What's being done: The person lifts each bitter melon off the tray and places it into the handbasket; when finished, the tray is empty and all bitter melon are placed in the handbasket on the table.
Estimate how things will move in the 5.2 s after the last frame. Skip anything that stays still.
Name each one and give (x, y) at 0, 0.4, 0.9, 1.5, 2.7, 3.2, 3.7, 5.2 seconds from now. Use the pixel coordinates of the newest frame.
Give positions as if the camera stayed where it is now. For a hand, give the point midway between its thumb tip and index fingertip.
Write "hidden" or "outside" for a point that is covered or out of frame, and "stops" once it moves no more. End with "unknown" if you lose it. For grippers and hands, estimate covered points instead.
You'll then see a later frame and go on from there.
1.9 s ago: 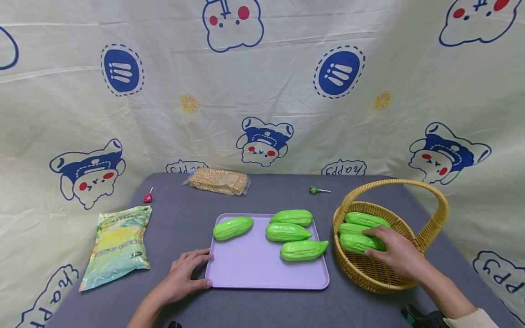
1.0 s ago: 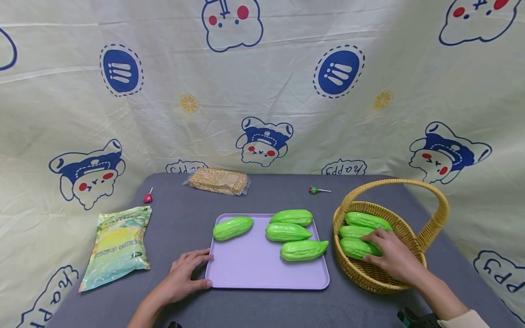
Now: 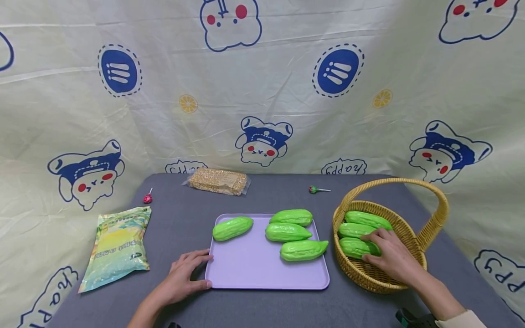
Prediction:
right hand: (368, 246) (368, 244) (362, 241) (341, 243) (276, 239) (265, 234) (257, 230) (243, 224)

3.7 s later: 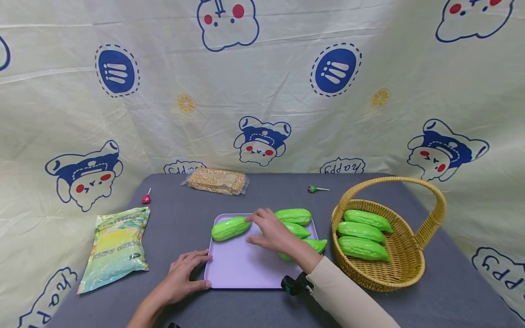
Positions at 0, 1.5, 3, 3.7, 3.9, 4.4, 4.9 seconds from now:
green bitter melon: (231, 228) (230, 228) (231, 234) (229, 233) (232, 235) (248, 236) (275, 235)
right hand: (255, 229) (241, 224) (242, 230) (239, 231) (242, 232) (258, 234) (284, 234)

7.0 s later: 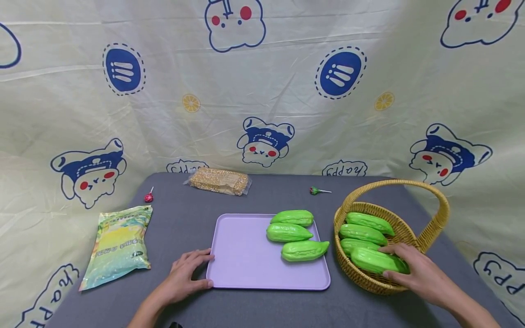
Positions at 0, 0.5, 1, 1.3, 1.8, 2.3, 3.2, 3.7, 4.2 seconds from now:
right hand: (384, 260) (383, 265) (380, 267) (379, 268) (377, 266) (377, 262) (352, 254) (330, 254) (315, 253)

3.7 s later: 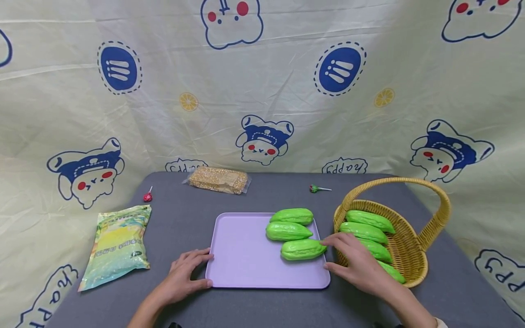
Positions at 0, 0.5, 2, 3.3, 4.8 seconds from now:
green bitter melon: (304, 250) (304, 250) (297, 252) (294, 263) (333, 251)
right hand: (330, 253) (314, 252) (305, 243) (301, 257) (341, 248)

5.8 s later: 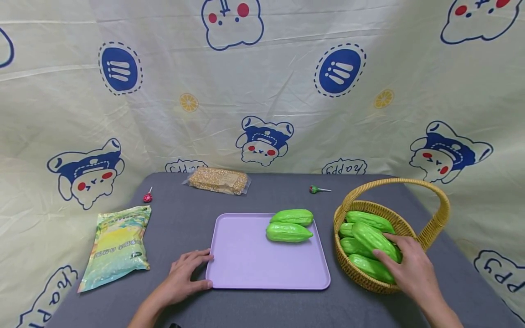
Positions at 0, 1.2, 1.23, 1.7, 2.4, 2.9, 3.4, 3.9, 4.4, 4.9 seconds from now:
green bitter melon: (377, 242) (394, 242) (394, 243) (393, 245) (396, 245) (397, 248) (397, 247) (399, 249) (400, 249) hidden
right hand: (384, 241) (404, 242) (403, 242) (402, 244) (403, 244) (407, 243) (405, 246) (407, 247) (403, 243) (374, 238)

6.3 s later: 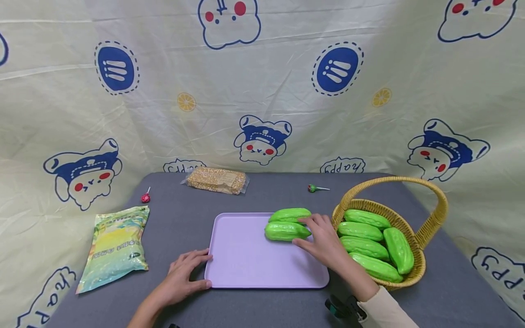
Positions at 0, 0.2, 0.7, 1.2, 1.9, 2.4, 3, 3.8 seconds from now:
green bitter melon: (287, 231) (287, 231) (286, 231) (286, 231) (286, 231) (288, 232) (303, 233) (343, 236)
right hand: (304, 229) (300, 227) (295, 227) (294, 228) (294, 229) (296, 230) (311, 231) (352, 235)

